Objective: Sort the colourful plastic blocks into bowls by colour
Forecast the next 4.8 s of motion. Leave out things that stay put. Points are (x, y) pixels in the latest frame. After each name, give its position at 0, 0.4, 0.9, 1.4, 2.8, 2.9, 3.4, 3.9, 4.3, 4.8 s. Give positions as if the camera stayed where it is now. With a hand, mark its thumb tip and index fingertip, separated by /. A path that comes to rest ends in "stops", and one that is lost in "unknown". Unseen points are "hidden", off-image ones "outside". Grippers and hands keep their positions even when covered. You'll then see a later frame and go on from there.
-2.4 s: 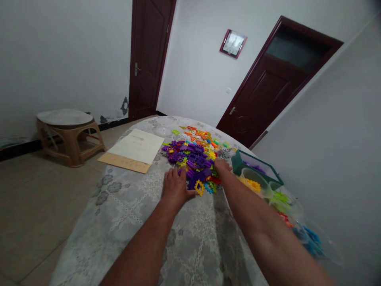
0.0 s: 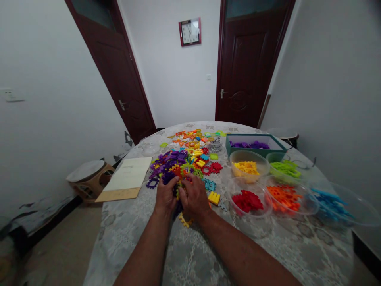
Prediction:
handful of mostly purple blocks: (171, 180) (168, 180) (171, 183) (172, 192) (166, 181) (164, 181) (164, 181) (168, 180) (179, 184) (179, 183)
yellow square frame piece: hidden (179, 176) (180, 176) (179, 195) (193, 180) (194, 178) (204, 180) (246, 158) hidden hidden
solid yellow square tile: hidden hidden hidden hidden (174, 182) (173, 184) (172, 184) (176, 186) (185, 196) (185, 194)
left hand: (180, 176)/(174, 171) (176, 180)/(168, 174) (177, 184)/(174, 179) (177, 188)/(177, 183) (173, 182)/(167, 177) (173, 182)/(166, 177) (170, 182)/(165, 177) (172, 184)/(168, 177) (181, 193)/(181, 182) (181, 191)/(181, 184)
right hand: (181, 188)/(179, 181) (189, 184)/(188, 175) (192, 181)/(190, 173) (185, 187)/(184, 183) (190, 187)/(187, 175) (194, 184)/(190, 173) (209, 179)/(206, 175) (252, 152)/(248, 150) (199, 176)/(197, 173) (198, 179)/(200, 179)

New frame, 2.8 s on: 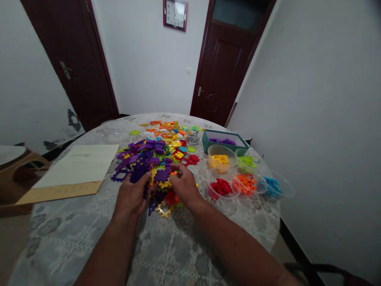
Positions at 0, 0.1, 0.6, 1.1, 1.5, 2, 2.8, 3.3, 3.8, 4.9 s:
handful of mostly purple blocks: (141, 173) (138, 174) (136, 174) (141, 173) (155, 176) (154, 176) (161, 180) (160, 187) stops
yellow square frame piece: (174, 171) (176, 169) (186, 171) (221, 152) hidden hidden hidden hidden hidden hidden
solid yellow square tile: (154, 173) (152, 175) (152, 175) (156, 177) (168, 186) (167, 185) (171, 192) (171, 195) (173, 195) (171, 198)
purple toothed tile: hidden hidden hidden hidden hidden hidden (162, 176) (180, 164) hidden hidden
purple toothed tile: hidden hidden hidden hidden hidden hidden hidden (160, 184) (162, 182) (207, 143)
left hand: (152, 173)/(144, 168) (152, 173)/(143, 168) (150, 172)/(142, 168) (153, 175)/(146, 167) (164, 183)/(163, 173) (163, 181)/(162, 175) (170, 184)/(168, 181) (172, 187)/(172, 183) (171, 186)/(169, 185) (170, 183)/(170, 187)
right hand: (171, 178)/(168, 166) (175, 175)/(171, 164) (192, 170)/(188, 166) (227, 147)/(223, 145) (185, 165)/(182, 162) (183, 168)/(183, 169) (203, 144)/(201, 142) (184, 163)/(182, 163) (215, 137)/(214, 133) (208, 145)/(212, 148)

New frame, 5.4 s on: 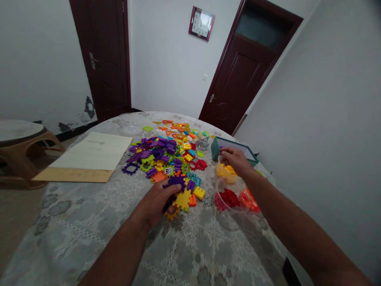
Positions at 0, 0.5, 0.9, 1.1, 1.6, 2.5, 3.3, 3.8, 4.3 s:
handful of mostly purple blocks: (175, 187) (184, 195) (173, 191) (173, 188) (172, 186) (177, 186) (170, 194) (177, 186) (180, 187)
solid yellow square tile: (183, 199) (187, 209) (184, 197) (184, 195) (182, 193) (228, 168) hidden hidden hidden
purple toothed tile: (176, 184) (189, 189) (219, 158) (230, 145) hidden hidden hidden hidden hidden
purple ridged brick: hidden hidden (173, 185) (173, 182) (172, 181) (179, 181) (201, 179) (228, 147) hidden
left hand: (184, 186)/(181, 189) (191, 196)/(191, 196) (184, 189)/(181, 172) (183, 187)/(179, 175) (182, 184)/(179, 180) (185, 184)/(184, 184) (172, 181)/(181, 181) (182, 185)/(183, 176) (180, 178)/(179, 179)
right hand: (220, 154)/(219, 152) (194, 191)/(193, 191) (221, 160)/(222, 161) (228, 148)/(230, 148) (189, 190)/(186, 185) (233, 167)/(229, 164) (206, 181)/(202, 176) (230, 149)/(229, 147) (198, 189)/(193, 186)

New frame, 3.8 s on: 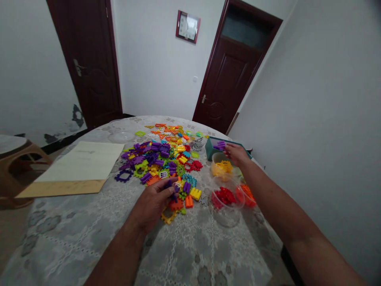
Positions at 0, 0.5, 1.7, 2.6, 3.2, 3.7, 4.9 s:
handful of mixed green, yellow and purple blocks: hidden hidden (172, 201) (170, 194) (175, 187) (179, 183) (175, 185)
yellow ridged brick: (195, 193) (195, 193) (195, 193) (179, 189) hidden hidden hidden
left hand: (176, 188)/(177, 179) (174, 181)/(174, 182) (166, 226)/(167, 184) (164, 204)/(165, 183) (174, 194)/(174, 179) (191, 178)/(183, 175) (184, 179)/(174, 173)
right hand: (223, 148)/(222, 146) (192, 191)/(188, 188) (197, 196)/(196, 179) (177, 196)/(181, 185) (181, 193)/(183, 182) (182, 192)/(183, 180) (182, 195)/(181, 182)

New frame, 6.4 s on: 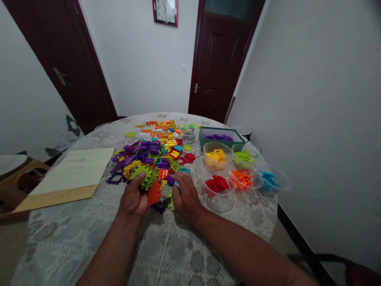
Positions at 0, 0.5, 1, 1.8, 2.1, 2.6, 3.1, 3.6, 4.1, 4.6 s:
handful of mixed green, yellow and purple blocks: (143, 176) (137, 177) (140, 177) (132, 178) (131, 177) (132, 180) (137, 183) (143, 183) (146, 184) (155, 185)
solid orange square tile: (154, 194) (150, 193) (153, 195) (163, 192) (171, 183) (241, 169) hidden hidden hidden hidden
yellow square frame piece: hidden hidden hidden (150, 184) (152, 183) (153, 189) (160, 194) (161, 196) (171, 186) (213, 156)
yellow square frame piece: (132, 169) (126, 171) (131, 170) (119, 171) (118, 169) (120, 173) (124, 176) (133, 174) (135, 175) (146, 175)
left hand: (147, 171)/(146, 167) (141, 172)/(139, 171) (146, 174)/(141, 169) (134, 173)/(131, 171) (136, 173)/(131, 172) (135, 177)/(133, 174) (139, 181)/(137, 178) (146, 180)/(144, 175) (148, 180)/(147, 174) (158, 181)/(154, 178)
right hand: (176, 188)/(169, 177) (170, 195)/(164, 185) (166, 201)/(161, 197) (173, 195)/(171, 186) (182, 186)/(177, 179) (248, 170)/(247, 165) (176, 199)/(171, 188) (166, 193)/(167, 194) (175, 185)/(178, 180) (219, 153)/(218, 147)

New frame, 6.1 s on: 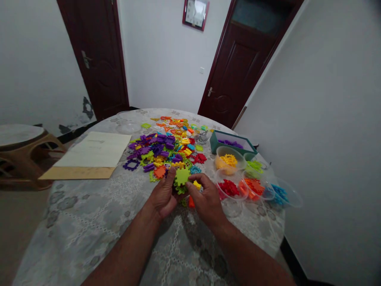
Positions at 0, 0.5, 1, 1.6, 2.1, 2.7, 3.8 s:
handful of mixed green, yellow and purple blocks: (180, 184) (182, 182) (184, 187) (188, 192) (187, 193) (188, 189) (186, 190)
solid lime green tile: (182, 176) (198, 169) (253, 156) hidden hidden hidden hidden
yellow square frame piece: hidden hidden hidden (189, 178) (192, 174) (218, 162) hidden
lime green lattice tile: hidden (182, 183) (185, 187) (188, 197) (188, 198) (188, 193) (250, 161)
left hand: (176, 166)/(181, 172) (179, 169)/(181, 170) (187, 179)/(183, 173) (195, 186)/(194, 179) (194, 186)/(193, 179) (192, 181)/(192, 177) (188, 174)/(190, 177)
right hand: (189, 184)/(189, 181) (206, 175)/(205, 173) (260, 159)/(258, 158) (198, 179)/(193, 172) (202, 173)/(198, 171) (220, 167)/(218, 162) (248, 162)/(247, 155)

